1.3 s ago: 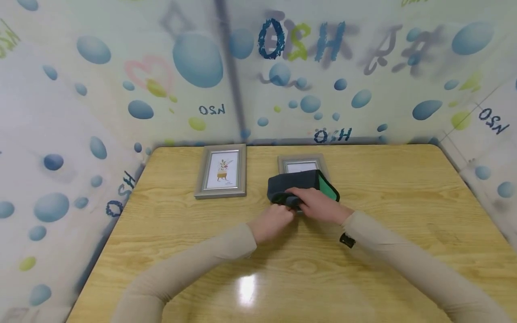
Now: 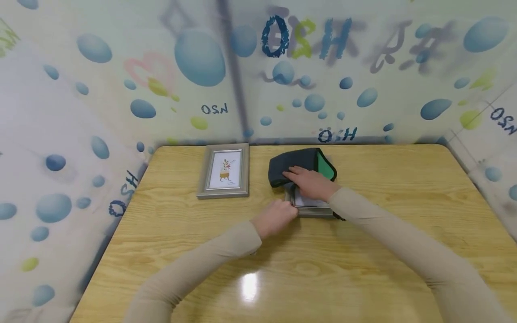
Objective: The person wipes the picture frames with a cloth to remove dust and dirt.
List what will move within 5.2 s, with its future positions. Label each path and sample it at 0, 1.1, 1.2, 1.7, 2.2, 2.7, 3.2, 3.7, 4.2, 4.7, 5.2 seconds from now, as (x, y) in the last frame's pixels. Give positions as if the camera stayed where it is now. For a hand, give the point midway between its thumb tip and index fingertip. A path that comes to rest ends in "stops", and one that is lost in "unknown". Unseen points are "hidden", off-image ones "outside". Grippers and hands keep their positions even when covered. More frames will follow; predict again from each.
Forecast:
dark gray and green cloth: (301, 167) (289, 174) (289, 173) (295, 152) (290, 170) (297, 152) (301, 191) (302, 196) (304, 202) (302, 185) (299, 211)
left hand: (286, 216) (285, 216) (284, 216) (284, 215) (287, 214) (288, 216) (273, 168) (285, 166) stops
right hand: (287, 180) (279, 190) (279, 187) (280, 167) (281, 183) (292, 162) (297, 205) (293, 210) (295, 217) (288, 201) (286, 228)

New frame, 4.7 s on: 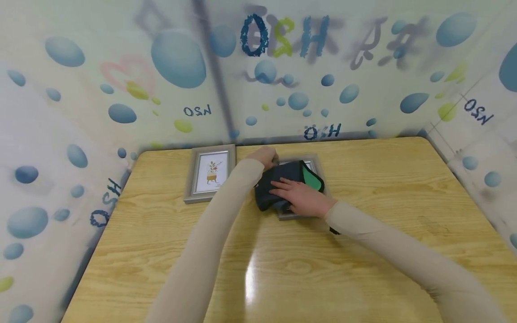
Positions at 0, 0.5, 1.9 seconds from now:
dark gray and green cloth: (288, 184) (286, 210) (352, 169)
left hand: (272, 166) (273, 164) (288, 201)
right hand: (276, 200) (275, 228) (348, 161)

